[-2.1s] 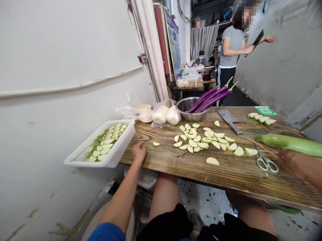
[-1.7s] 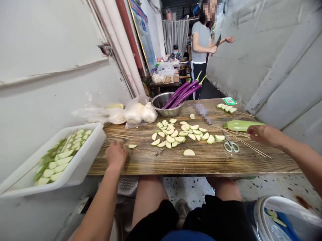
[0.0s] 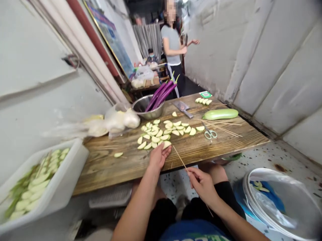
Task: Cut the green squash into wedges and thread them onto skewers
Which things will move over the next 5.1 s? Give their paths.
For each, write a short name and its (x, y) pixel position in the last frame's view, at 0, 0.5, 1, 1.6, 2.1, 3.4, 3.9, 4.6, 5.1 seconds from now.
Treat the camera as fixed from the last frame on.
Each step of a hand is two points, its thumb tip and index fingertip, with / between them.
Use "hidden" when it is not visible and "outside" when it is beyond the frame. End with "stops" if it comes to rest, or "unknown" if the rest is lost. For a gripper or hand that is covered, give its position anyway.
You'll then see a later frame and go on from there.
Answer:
bamboo skewer: (192, 179) (189, 180) (188, 180) (187, 179) (187, 179) (186, 180) (185, 180) stops
right hand: (188, 174)/(185, 172) (182, 171)/(179, 170) (181, 170)/(178, 169) (180, 169)/(177, 168) (179, 169)/(177, 169) (179, 170)/(176, 169) (178, 169)/(176, 168) (177, 168)/(173, 167) (176, 167)/(171, 165)

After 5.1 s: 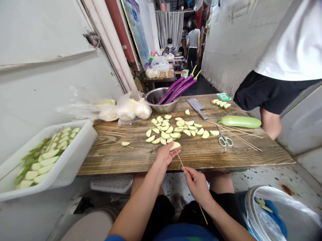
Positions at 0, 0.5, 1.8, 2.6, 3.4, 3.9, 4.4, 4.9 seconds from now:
bamboo skewer: (191, 185) (190, 184) (186, 174) (183, 165) (189, 157) (199, 160) (194, 165) (196, 172)
green squash wedge: (175, 145) (175, 145) (176, 146) (177, 148) (188, 150) (197, 152) (191, 159) (193, 167)
left hand: (174, 143)/(173, 141) (174, 143)/(174, 142) (174, 143)/(174, 143) (176, 144)/(176, 144) (161, 139)/(168, 134) (165, 138)/(168, 135) (171, 131)/(171, 133) (176, 135)/(176, 136)
right hand: (185, 171)/(180, 167) (184, 168)/(178, 165) (181, 160)/(176, 160) (181, 159)/(178, 162) (189, 157)/(186, 160) (200, 157)/(197, 162) (193, 167)/(188, 166) (197, 175)/(191, 174)

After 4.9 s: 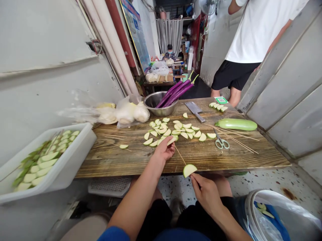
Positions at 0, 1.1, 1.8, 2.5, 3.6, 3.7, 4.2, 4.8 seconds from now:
left hand: (173, 137)/(172, 139) (174, 143)/(175, 142) (169, 144)/(174, 141) stops
right hand: (192, 178)/(187, 177) (194, 183)/(190, 184) (190, 182)/(187, 183) (190, 180)/(188, 187) stops

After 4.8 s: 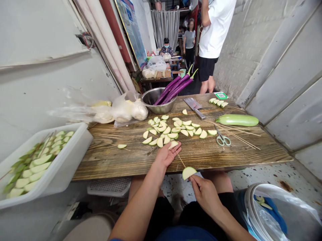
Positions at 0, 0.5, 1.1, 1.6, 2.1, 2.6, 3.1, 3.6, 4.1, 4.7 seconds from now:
bamboo skewer: (191, 177) (190, 176) (189, 176) (187, 173) (186, 173) (186, 172) (185, 171) (184, 170) (184, 168) (184, 168)
green squash wedge: (189, 173) (188, 172) (187, 171) (185, 169) (185, 168) (184, 168) (184, 167) (184, 166) (182, 164) (182, 164)
right hand: (191, 178)/(189, 186) (191, 178)/(189, 185) (190, 177)/(188, 185) (188, 175)/(186, 182) (187, 174)/(186, 181) (187, 173)/(186, 181) (186, 171)/(185, 180) (186, 171)/(184, 179) (185, 169)/(183, 176) (185, 168)/(182, 175)

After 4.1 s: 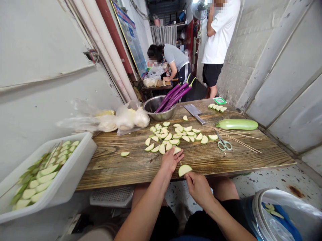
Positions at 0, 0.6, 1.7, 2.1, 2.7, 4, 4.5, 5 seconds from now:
bamboo skewer: (186, 175) (186, 174) (184, 169) (185, 162) (192, 160) (191, 178) stops
green squash wedge: (185, 170) (185, 170) (181, 163) (183, 158) (191, 156) (191, 178) stops
green squash wedge: (177, 151) (175, 151) (177, 152) (179, 150) (186, 149) (184, 169) stops
green squash wedge: (162, 149) (162, 149) (162, 149) (162, 149) (164, 150) (170, 150) stops
left hand: (175, 147)/(176, 147) (168, 146)/(175, 147) (176, 148)/(177, 148) (169, 148)/(173, 147) (166, 152)/(165, 147) (169, 147)/(168, 146) stops
right hand: (187, 175)/(186, 183) (187, 174)/(185, 182) (184, 167)/(182, 171) (186, 162)/(184, 167) (194, 161)/(190, 166) (195, 184)/(193, 191) stops

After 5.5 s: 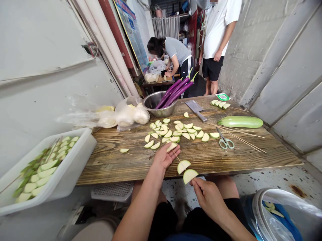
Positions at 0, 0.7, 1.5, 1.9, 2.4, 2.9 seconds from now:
bamboo skewer: (190, 176) (189, 175) (188, 173) (187, 172) stops
right hand: (193, 182)/(191, 190) (192, 180)/(190, 187) (191, 178)/(188, 186) (190, 177)/(188, 184) stops

